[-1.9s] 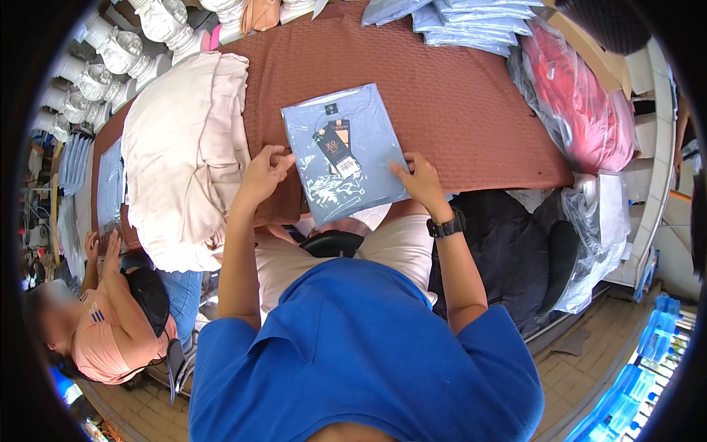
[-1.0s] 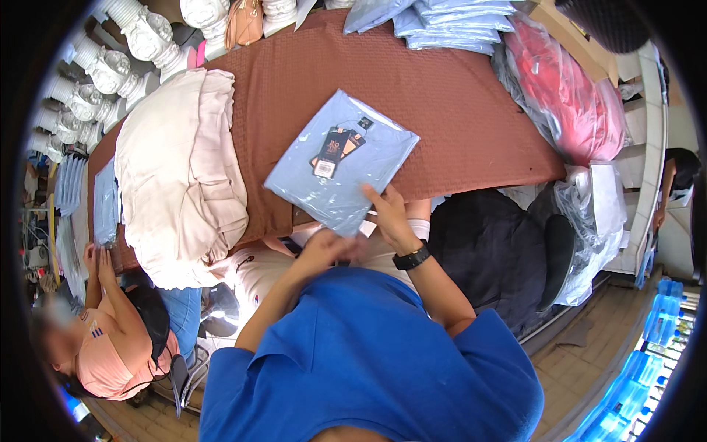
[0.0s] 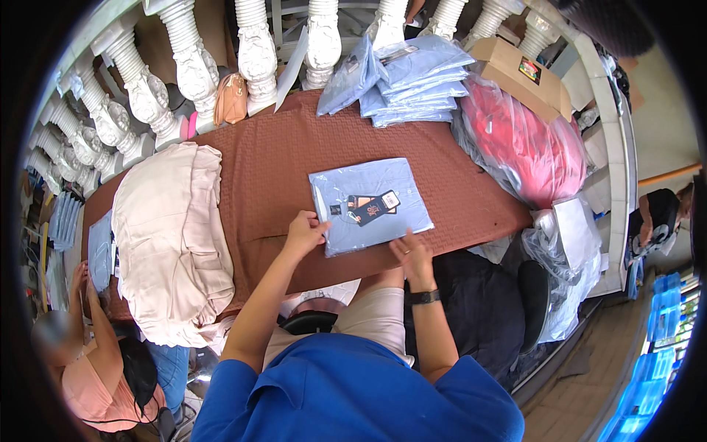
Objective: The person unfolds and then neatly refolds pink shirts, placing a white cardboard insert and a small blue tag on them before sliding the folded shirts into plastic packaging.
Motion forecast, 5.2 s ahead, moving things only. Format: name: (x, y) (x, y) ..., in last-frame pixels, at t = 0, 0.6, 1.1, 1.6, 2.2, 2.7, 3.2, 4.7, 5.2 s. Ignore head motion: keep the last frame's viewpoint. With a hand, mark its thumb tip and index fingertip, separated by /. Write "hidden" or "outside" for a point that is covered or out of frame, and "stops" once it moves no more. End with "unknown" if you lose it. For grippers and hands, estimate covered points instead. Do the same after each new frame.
light blue shirt in plastic packaging: (369, 206) (380, 190) (396, 181) (426, 52) stops
pale pink long-sleeved shirt: (168, 238) (168, 238) (168, 238) (168, 238) (168, 238) (168, 238) (168, 238) (179, 249) (194, 214)
left hand: (328, 223)/(315, 214) (288, 238)/(284, 231) (285, 244)/(282, 237) (285, 246)/(282, 238) (285, 245)/(282, 237) (287, 243)/(283, 236) (166, 262)/(151, 259) (145, 242)/(138, 222) (163, 160)/(161, 148)
right hand: (408, 229)/(404, 229) (394, 199)/(392, 191) (423, 184)/(421, 173) (439, 55)/(452, 60) (392, 111)/(416, 103) (346, 241)/(349, 227) (346, 238)/(349, 227) (189, 252)/(188, 241) (158, 207)/(151, 195)

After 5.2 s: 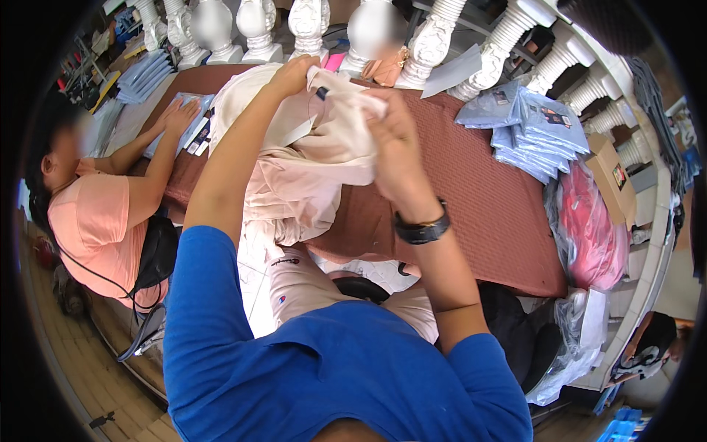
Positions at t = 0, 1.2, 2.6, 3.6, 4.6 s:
pale pink long-sleeved shirt: (323, 138) (483, 157) (441, 208) (432, 219) (436, 213)
right hand: (364, 108)/(361, 93) (659, 180)/(661, 181) (480, 279)/(489, 274) (526, 288)/(526, 280) (527, 254)/(521, 252)

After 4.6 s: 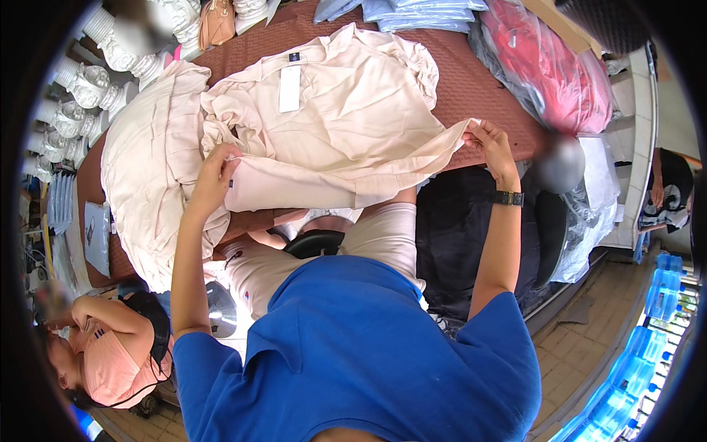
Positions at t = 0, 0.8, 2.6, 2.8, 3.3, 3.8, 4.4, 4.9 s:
pale pink long-sleeved shirt: (337, 130) (330, 128) hidden (163, 109) hidden (330, 130) (337, 134) (355, 126)
left hand: (236, 162)/(237, 155) (199, 161)/(194, 164) unknown
right hand: (473, 123)/(465, 123) (481, 123)/(476, 112) unknown

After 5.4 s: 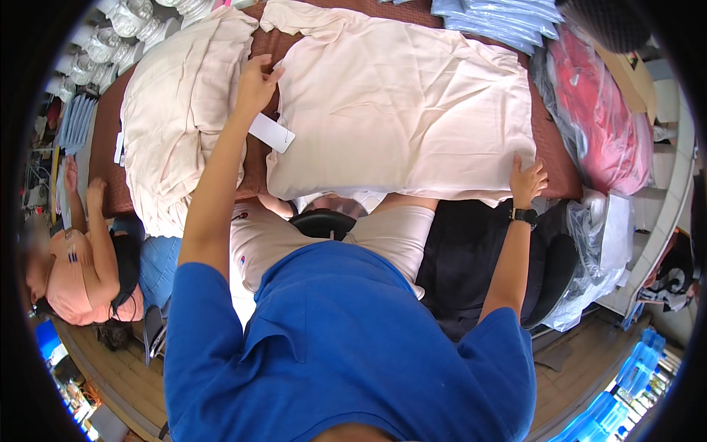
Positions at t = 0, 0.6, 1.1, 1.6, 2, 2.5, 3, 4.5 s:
pale pink long-sleeved shirt: (398, 116) (392, 112) (389, 106) (374, 108) (377, 115) (387, 113) (372, 113) (392, 107)
left hand: (286, 72)/(274, 60) (262, 59)/(251, 47) (261, 184)/(252, 187) (285, 30)/(274, 39) (301, 19)/(293, 24) (301, 29)/(278, 22) (273, 47)/(265, 39) (304, 63)/(299, 45)
right hand: (517, 156)/(538, 160) (525, 168)/(534, 170) (435, 104)/(445, 92) (486, 64)/(493, 55) (495, 52)/(497, 54) (496, 55)/(500, 55) (499, 80)/(515, 74) (444, 69)/(458, 54)

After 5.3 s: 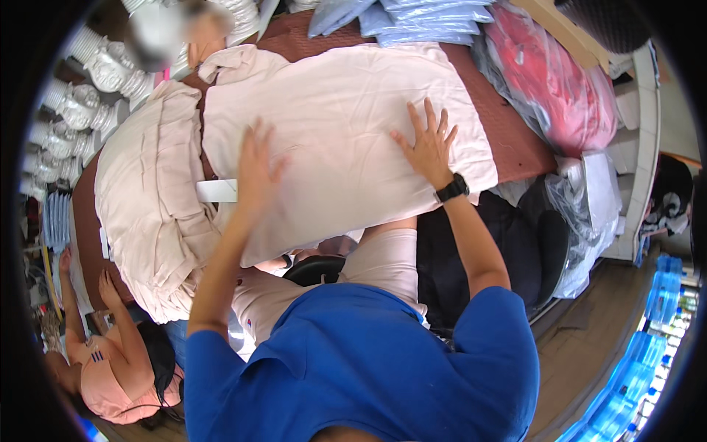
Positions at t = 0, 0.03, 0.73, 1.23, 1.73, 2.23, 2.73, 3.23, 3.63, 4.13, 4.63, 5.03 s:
clear plastic bag with white cardboard insert: (601, 186) (601, 186) (601, 186) (601, 180) (579, 144) (313, 202) (290, 205) (270, 146) (293, 160) (297, 156) (297, 153) (294, 151)
left hand: (273, 146)/(258, 120) (290, 165)/(276, 134) unknown
right hand: (398, 124)/(418, 97) (402, 132)/(423, 106) (577, 178)/(589, 174) (591, 196)/(594, 192) (563, 201)/(567, 191) (335, 248)/(325, 220) (311, 114)/(308, 106) (365, 171)/(350, 172) (388, 167)/(386, 150) (381, 166)/(389, 147) (383, 149)/(381, 143) (384, 148)/(385, 144)

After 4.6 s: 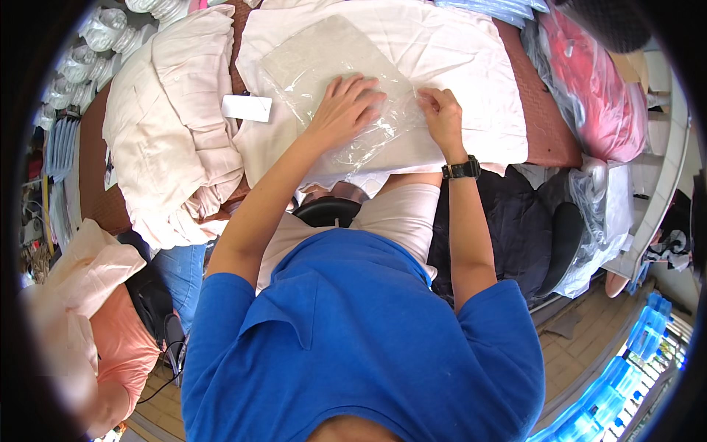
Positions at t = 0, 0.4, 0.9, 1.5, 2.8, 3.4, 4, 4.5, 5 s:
clear plastic bag with white cardboard insert: (337, 84) (333, 82) (333, 82) (334, 83) (332, 54) (354, 64) (356, 63) stops
left hand: (374, 110)/(385, 94) (396, 103)/(410, 88) (396, 103)/(410, 88) (397, 103)/(409, 87) (271, 73)/(254, 61) (297, 85)/(308, 71) (322, 96)/(335, 76) (345, 94)/(348, 71) (348, 97)/(356, 78)
right hand: (423, 99)/(422, 94) (424, 99)/(426, 96) (424, 97)/(426, 95) (434, 99)/(431, 94) (388, 63)/(400, 46) (323, 124)/(315, 112) (321, 132)/(318, 126) (330, 137)/(327, 134) (376, 133)/(363, 109)

